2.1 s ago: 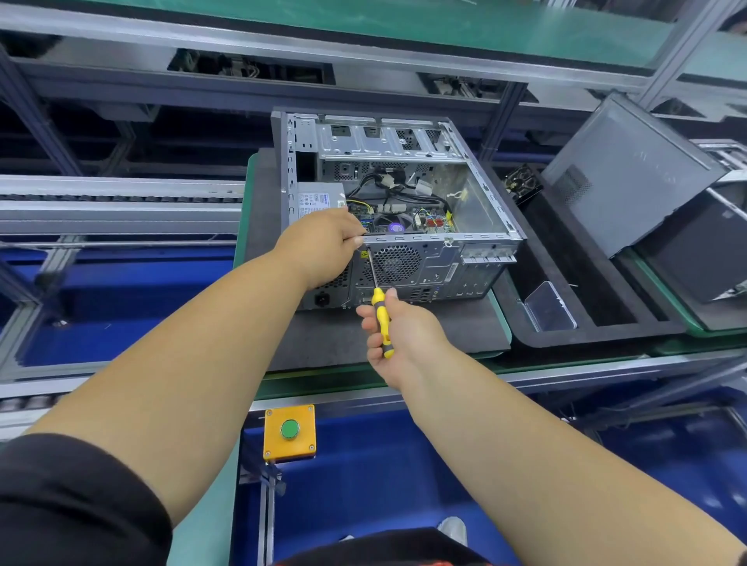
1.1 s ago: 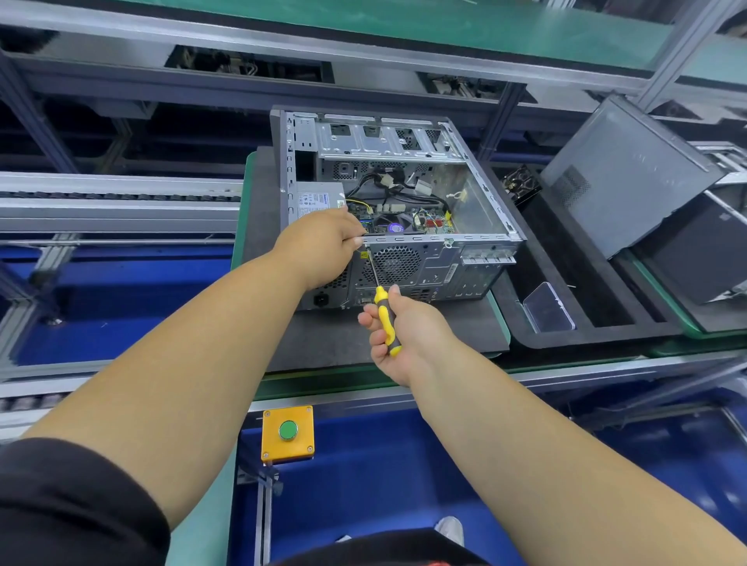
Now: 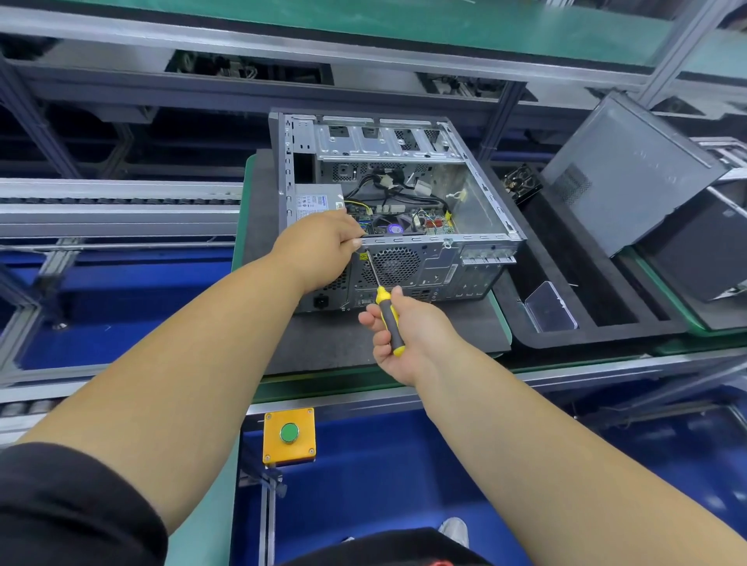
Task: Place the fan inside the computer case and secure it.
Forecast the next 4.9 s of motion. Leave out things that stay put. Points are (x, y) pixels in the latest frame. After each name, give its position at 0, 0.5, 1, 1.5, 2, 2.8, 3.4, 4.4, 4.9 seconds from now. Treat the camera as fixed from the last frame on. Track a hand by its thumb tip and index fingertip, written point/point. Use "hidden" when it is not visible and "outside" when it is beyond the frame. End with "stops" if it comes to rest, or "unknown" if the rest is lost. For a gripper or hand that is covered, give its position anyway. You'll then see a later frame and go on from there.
yellow and black screwdriver: (385, 303) (382, 304) (382, 304) (386, 299) (455, 273) (613, 224) (608, 269) (562, 302) (632, 248)
left hand: (354, 235)/(361, 237) (354, 235)/(360, 240) (354, 235)/(358, 241) (353, 236)/(347, 244) (368, 245)/(364, 230) (535, 237)/(539, 212) (549, 282)/(551, 263) (534, 290)/(535, 275) (543, 276)/(549, 275)
right hand: (390, 288)/(364, 313) (381, 287)/(358, 314) (381, 286)/(362, 313) (384, 282)/(366, 305) (457, 281)/(429, 281) (627, 232)/(620, 227) (615, 253)/(614, 260) (557, 292)/(564, 296) (644, 229)/(646, 239)

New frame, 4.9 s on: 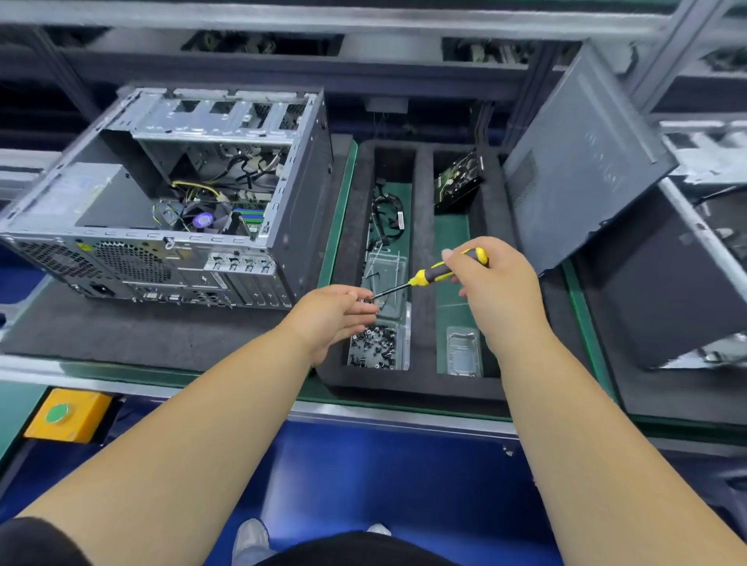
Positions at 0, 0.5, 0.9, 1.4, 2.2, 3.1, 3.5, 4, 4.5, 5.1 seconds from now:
yellow and black screwdriver: (427, 275) (454, 265) (451, 256) (400, 227) (189, 199) (176, 230) (164, 314) (178, 355) (163, 349) (154, 345)
small metal screw: (371, 299) (381, 285) (377, 277) (320, 244) (115, 154) (133, 173) (132, 256) (165, 298) (156, 301) (148, 296)
left hand: (352, 295)/(369, 295) (374, 283)/(387, 281) (375, 273)/(377, 277) (321, 233)/(327, 247) (61, 178)/(87, 177) (64, 244)/(78, 221) (67, 292)/(59, 238) (66, 219)/(80, 204) (154, 266)/(184, 231) (172, 259)/(193, 233)
right hand: (452, 249)/(450, 264) (484, 235)/(478, 252) (483, 226)/(479, 245) (438, 194)/(423, 205) (206, 208)/(211, 231) (178, 243)/(189, 240) (169, 331)/(164, 341) (180, 368)/(174, 375) (164, 358)/(158, 364) (155, 353)/(150, 360)

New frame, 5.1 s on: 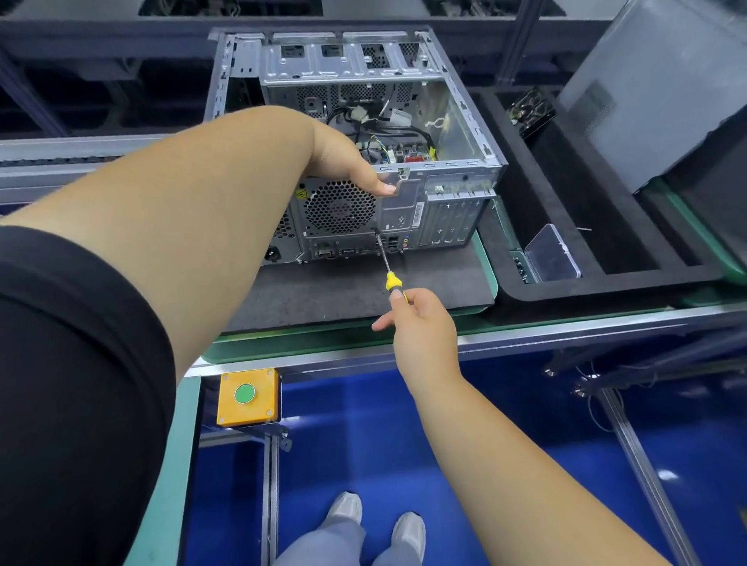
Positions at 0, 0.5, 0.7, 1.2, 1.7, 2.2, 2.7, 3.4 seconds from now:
right hand: (399, 290)/(391, 300) (394, 288)/(376, 303) (390, 288)/(370, 301) (382, 281)/(374, 301) (385, 278)/(387, 302) (384, 270)/(377, 295) (397, 280)/(376, 293) (386, 263)/(371, 290)

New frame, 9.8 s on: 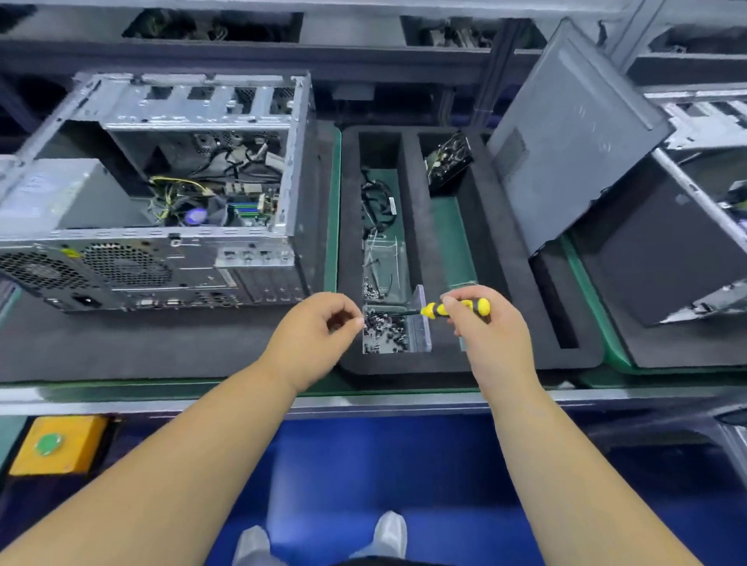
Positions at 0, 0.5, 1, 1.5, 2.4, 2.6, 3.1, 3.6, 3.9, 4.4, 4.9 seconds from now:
yellow and black screwdriver: (434, 309) (406, 310) (395, 319) (413, 307) (421, 296) (423, 290) (385, 285) (223, 294) (119, 316) (95, 365) (87, 362)
small metal screw: hidden hidden hidden hidden (365, 316) (364, 312) (320, 308) (171, 317) (76, 303) (96, 300) (97, 292)
left hand: (357, 320)/(361, 323) (358, 330)/(364, 319) (358, 329)/(363, 320) (365, 331)/(364, 316) (355, 317)/(343, 328) (355, 317)/(340, 333) (313, 312)/(320, 306) (181, 313)/(188, 317) (95, 292)/(101, 298) (114, 299)/(126, 300) (119, 298)/(130, 296)
right hand: (450, 300)/(444, 301) (405, 300)/(407, 306) (388, 312)/(393, 316) (423, 288)/(421, 299) (447, 274)/(438, 282) (448, 268)/(439, 278) (411, 255)/(403, 271) (244, 265)/(241, 279) (132, 315)/(131, 318) (79, 375)/(98, 369) (81, 365)/(84, 364)

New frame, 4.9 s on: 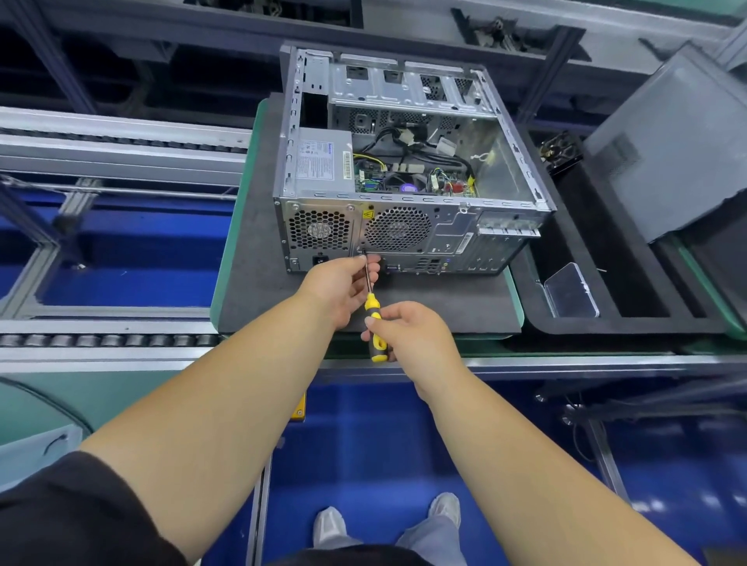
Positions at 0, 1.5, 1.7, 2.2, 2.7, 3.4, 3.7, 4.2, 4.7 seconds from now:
right hand: (368, 314)/(370, 314) (380, 298)/(352, 312) (368, 297)/(356, 313) (372, 294)/(357, 313) (366, 296)/(355, 314) (380, 296)/(351, 314) (364, 296)/(356, 314) (363, 296)/(355, 312) (365, 283)/(354, 309)

